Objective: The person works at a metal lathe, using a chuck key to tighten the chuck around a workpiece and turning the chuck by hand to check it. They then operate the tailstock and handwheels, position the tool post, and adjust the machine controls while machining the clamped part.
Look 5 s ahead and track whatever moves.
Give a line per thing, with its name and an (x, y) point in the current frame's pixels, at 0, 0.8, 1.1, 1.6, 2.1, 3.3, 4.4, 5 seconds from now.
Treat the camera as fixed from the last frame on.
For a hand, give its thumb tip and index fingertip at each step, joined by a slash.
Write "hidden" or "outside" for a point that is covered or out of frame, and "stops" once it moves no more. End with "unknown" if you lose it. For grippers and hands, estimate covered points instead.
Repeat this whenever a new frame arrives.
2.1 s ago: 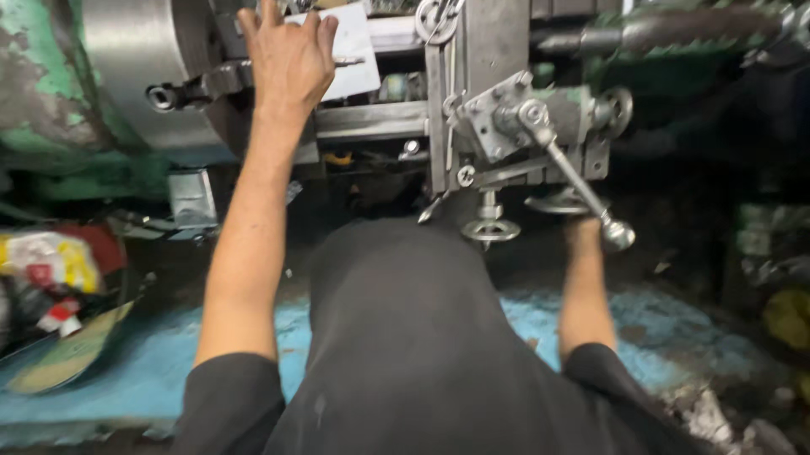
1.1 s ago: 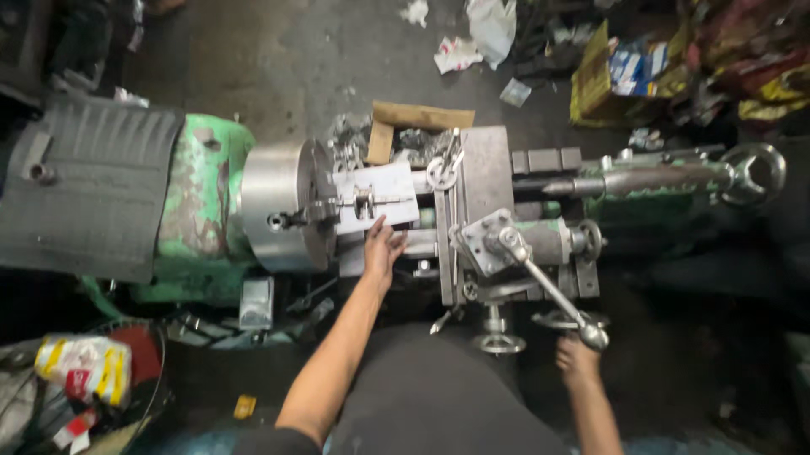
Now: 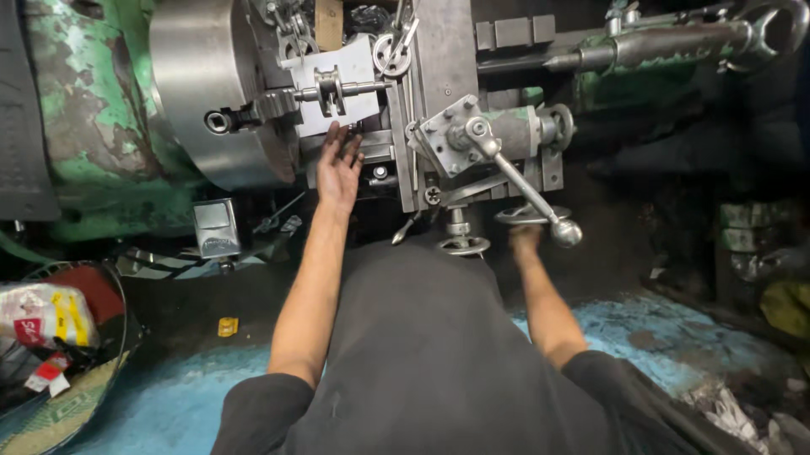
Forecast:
left hand: (337, 120)/(336, 95) (360, 129)/(369, 115) (393, 126)/(394, 115) (380, 68)/(371, 66) (374, 67)/(369, 63) (364, 71)/(362, 58) (369, 78)/(366, 64) (383, 78)/(366, 70)
right hand: (522, 200)/(519, 206) (560, 201)/(557, 200) (533, 206)/(523, 223) (545, 69)/(543, 66) (369, 34)/outside outside/(375, 52) outside/(381, 53) outside/(383, 50)

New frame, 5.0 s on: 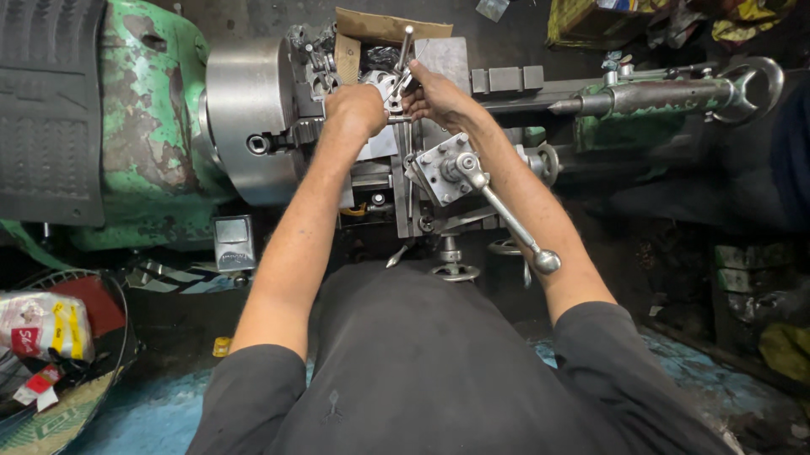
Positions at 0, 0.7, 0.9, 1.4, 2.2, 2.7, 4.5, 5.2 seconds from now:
green tailstock: (664, 97) (664, 97) (664, 97) (664, 97) (664, 97) (664, 97) hidden (563, 125)
tailstock handwheel: (748, 90) (748, 90) (748, 90) (748, 90) (748, 90) (748, 90) hidden (652, 105)
left hand: (387, 113)/(372, 104) (388, 94)/(377, 91) (390, 91)/(375, 91) (390, 87)/(374, 91) (384, 83)/(376, 82) (381, 215)/(383, 206) (243, 179)/(234, 170) (258, 165)/(251, 153)
right hand: (399, 43)/(389, 88) (380, 53)/(370, 30) (379, 49)/(372, 49) (391, 49)/(382, 50) (395, 52)/(390, 52) (502, 81)/(510, 57) unknown

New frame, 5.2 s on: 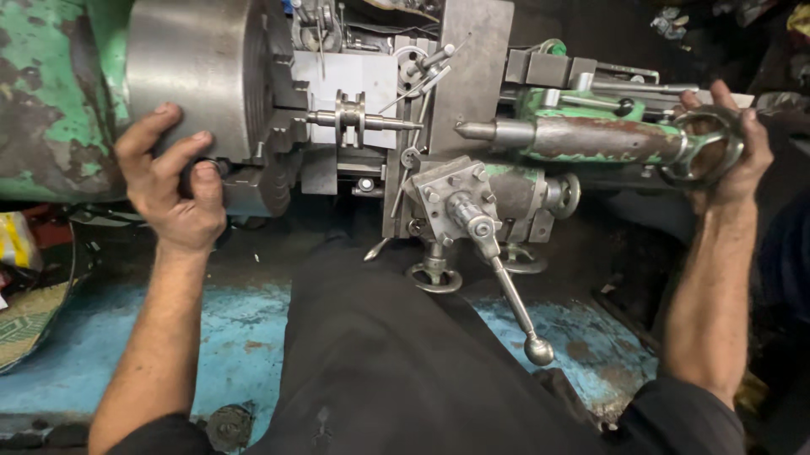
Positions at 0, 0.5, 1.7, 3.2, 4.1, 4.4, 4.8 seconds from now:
lathe chuck: (209, 99) (216, 93) (223, 97) (226, 90) (221, 99) (224, 105) (224, 105)
green tailstock: (595, 136) (573, 125) (573, 137) stops
tailstock handwheel: (704, 147) (677, 141) (683, 136) (683, 136) (664, 129) (683, 144) (674, 135)
left hand: (212, 161)/(203, 138) (213, 143)/(210, 124) (217, 134)/(215, 115) (208, 129)/(201, 118) (216, 134)/(207, 119) (203, 216)/(197, 208) (195, 212)/(167, 200)
right hand: (754, 120)/(712, 93) (704, 94)/(671, 80) (605, 52)/(651, 30) (660, 27)/(673, 5) (697, 50)/(711, 55) (723, 153)/(736, 154) (721, 93)/(716, 94)

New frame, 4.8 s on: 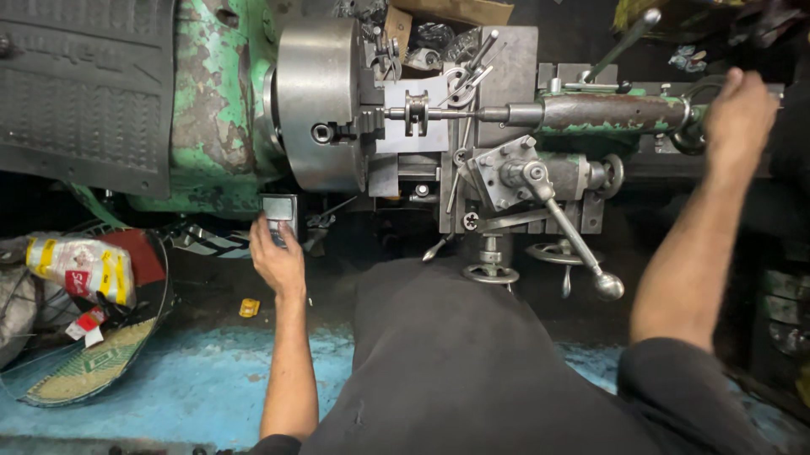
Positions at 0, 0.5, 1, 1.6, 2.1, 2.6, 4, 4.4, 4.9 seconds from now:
left hand: (281, 220)/(261, 211) (256, 209)/(256, 220) (303, 230)/(272, 211) (422, 238)/(428, 224) (422, 162)/(432, 140) (424, 170)/(430, 149) (401, 221)/(413, 220) (419, 208)/(431, 209) (403, 210)/(413, 212)
right hand: (740, 72)/(738, 78) (702, 76)/(719, 77) (624, 85)/(621, 80) (679, 130)/(663, 108) (620, 195)/(633, 195) (585, 196)/(600, 188) (506, 232)/(520, 197) (445, 110)/(421, 104) (457, 104)/(431, 110)

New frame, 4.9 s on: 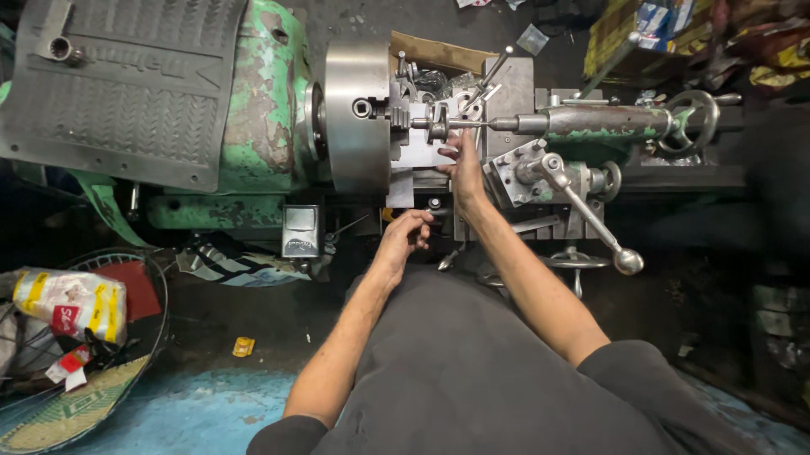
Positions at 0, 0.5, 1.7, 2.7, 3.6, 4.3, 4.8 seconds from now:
left hand: (418, 220)/(428, 221) (419, 221)/(429, 221) (434, 232)/(444, 233) (420, 233)/(430, 234) (429, 194)/(426, 175) (428, 127)/(418, 98) (438, 130)/(434, 101)
right hand: (469, 118)/(443, 127) (523, 177)/(500, 211) (468, 144)/(463, 151) (514, 163)/(489, 203) (417, 91)/(423, 85) (390, 89)/(404, 100) (396, 104)/(409, 102)

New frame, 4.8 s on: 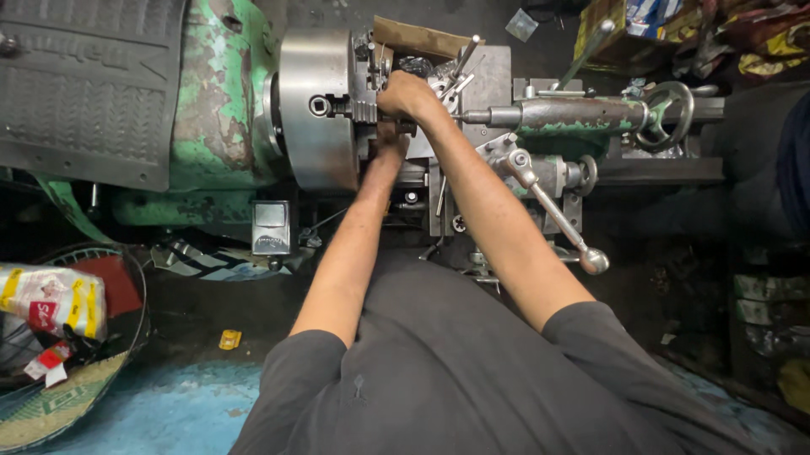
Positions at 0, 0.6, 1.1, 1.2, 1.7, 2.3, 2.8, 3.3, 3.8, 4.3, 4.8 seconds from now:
left hand: (414, 121)/(409, 91) (411, 116)/(406, 89) (407, 112)/(406, 88) (406, 111)/(405, 87) (399, 110)/(395, 80) (411, 139)/(389, 99) (404, 212)/(411, 228) (373, 190)/(374, 186) (371, 195)/(374, 189) (371, 198)/(372, 194) (370, 201)/(371, 195)
right hand: (365, 94)/(381, 92) (369, 99)/(380, 96) (370, 88)/(372, 95) (367, 88)/(371, 95) (363, 93)/(369, 95) (383, 57)/(389, 58) (429, 63)/(434, 44) (490, 142)/(502, 135) (491, 136)/(505, 143) (493, 136)/(509, 150) (493, 135)/(509, 150)

